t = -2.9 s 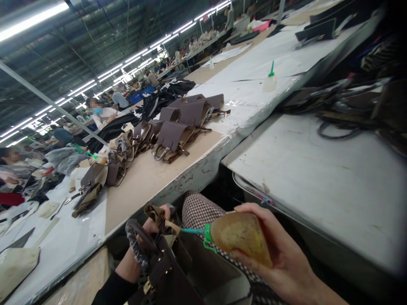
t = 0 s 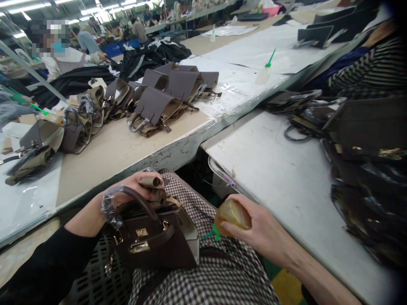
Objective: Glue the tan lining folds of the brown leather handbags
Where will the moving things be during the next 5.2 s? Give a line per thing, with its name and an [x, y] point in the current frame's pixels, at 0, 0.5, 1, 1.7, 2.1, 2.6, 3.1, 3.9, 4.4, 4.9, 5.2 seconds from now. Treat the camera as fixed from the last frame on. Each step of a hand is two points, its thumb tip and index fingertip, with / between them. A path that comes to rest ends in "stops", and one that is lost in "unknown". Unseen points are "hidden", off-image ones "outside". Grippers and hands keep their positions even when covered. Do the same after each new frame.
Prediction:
brown leather handbag with tan lining: hidden [150, 217] [156, 226] [155, 238] [155, 241] [155, 244] [154, 247] [156, 240] [158, 240] [138, 224] [132, 231]
amber glue bottle with green nozzle: [231, 218] [227, 200] [211, 194] [216, 210] [220, 215] [219, 225] [222, 243] [229, 243] [230, 241] [268, 201] [247, 209]
right hand: [225, 218]/[226, 203] [223, 200]/[229, 189] [204, 197]/[209, 186] [212, 208]/[216, 200] [214, 210]/[218, 208] [215, 219]/[216, 218] [218, 234]/[216, 235] [228, 231]/[221, 238] [225, 232]/[220, 232] [268, 202]/[255, 192] [248, 204]/[227, 202]

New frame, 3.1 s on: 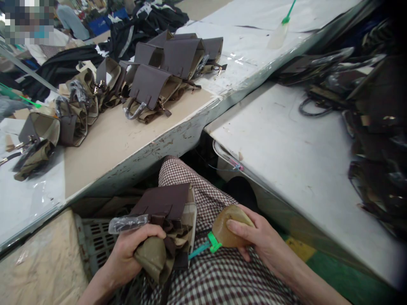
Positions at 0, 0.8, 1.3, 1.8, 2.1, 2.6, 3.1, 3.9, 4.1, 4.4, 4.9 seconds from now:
brown leather handbag with tan lining: [162, 233] [164, 227] [166, 226] [144, 212] [138, 220] [141, 214] [142, 258] [144, 216] [150, 215] [148, 210] [146, 201]
amber glue bottle with green nozzle: [231, 227] [239, 227] [240, 226] [283, 183] [260, 193] [254, 255] [214, 234] [196, 203] [194, 201] [199, 187] [216, 195]
left hand: [153, 242]/[162, 239] [154, 237]/[158, 232] [156, 237]/[161, 234] [133, 208]/[128, 203] [130, 195]/[123, 190] [110, 199]/[115, 189] [120, 235]/[128, 215] [132, 251]/[152, 196] [149, 230]/[156, 189] [145, 204]/[159, 201] [132, 191]/[135, 175]
right hand: [227, 219]/[225, 219] [238, 216]/[231, 222] [235, 218]/[229, 216] [283, 184]/[268, 174] [261, 188]/[237, 187] [267, 230]/[219, 238] [226, 215]/[205, 214] [196, 184]/[183, 186] [196, 183]/[181, 186] [202, 174]/[191, 180] [217, 180]/[189, 190]

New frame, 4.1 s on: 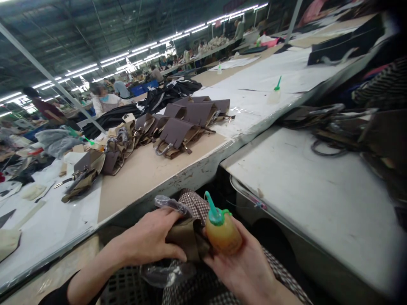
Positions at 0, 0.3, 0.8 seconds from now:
brown leather handbag with tan lining: [184, 241] [183, 236] [175, 231]
amber glue bottle with green nozzle: [223, 232] [227, 219] [241, 229]
left hand: [184, 257]/[188, 218] [178, 232]/[189, 231] [163, 219]/[167, 204]
right hand: [222, 215]/[211, 216] [227, 207]/[220, 211] [241, 214]/[215, 223]

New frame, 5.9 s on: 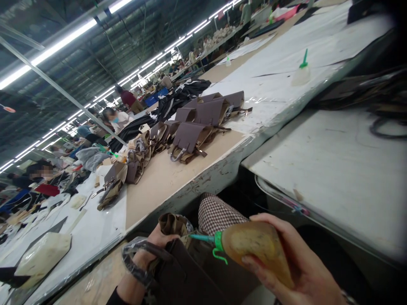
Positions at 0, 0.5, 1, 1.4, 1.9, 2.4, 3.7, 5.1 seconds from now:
brown leather handbag with tan lining: hidden [200, 265] [211, 238] [212, 236] [212, 240] [213, 244] [208, 241] [215, 273]
amber glue bottle with green nozzle: [254, 249] [283, 233] [270, 206] [266, 204] [272, 220] [280, 231] hidden [292, 258]
right hand: [249, 255]/[255, 222] [273, 229]/[279, 210] [265, 204]/[269, 194] [256, 202]/[262, 191] [264, 221]/[267, 209] [272, 228]/[274, 221] unknown

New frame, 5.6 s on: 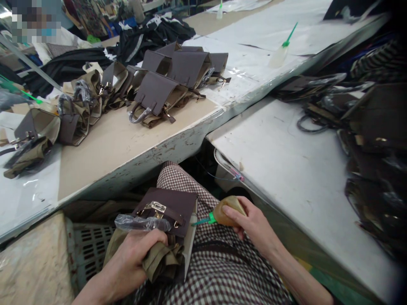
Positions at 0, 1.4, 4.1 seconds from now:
amber glue bottle with green nozzle: [229, 212] [235, 220] [275, 219]
left hand: [154, 255]/[164, 253] [157, 247]/[163, 246] [159, 230]/[159, 221]
right hand: [225, 205]/[228, 206] [230, 215]/[235, 209] [274, 216]/[271, 206]

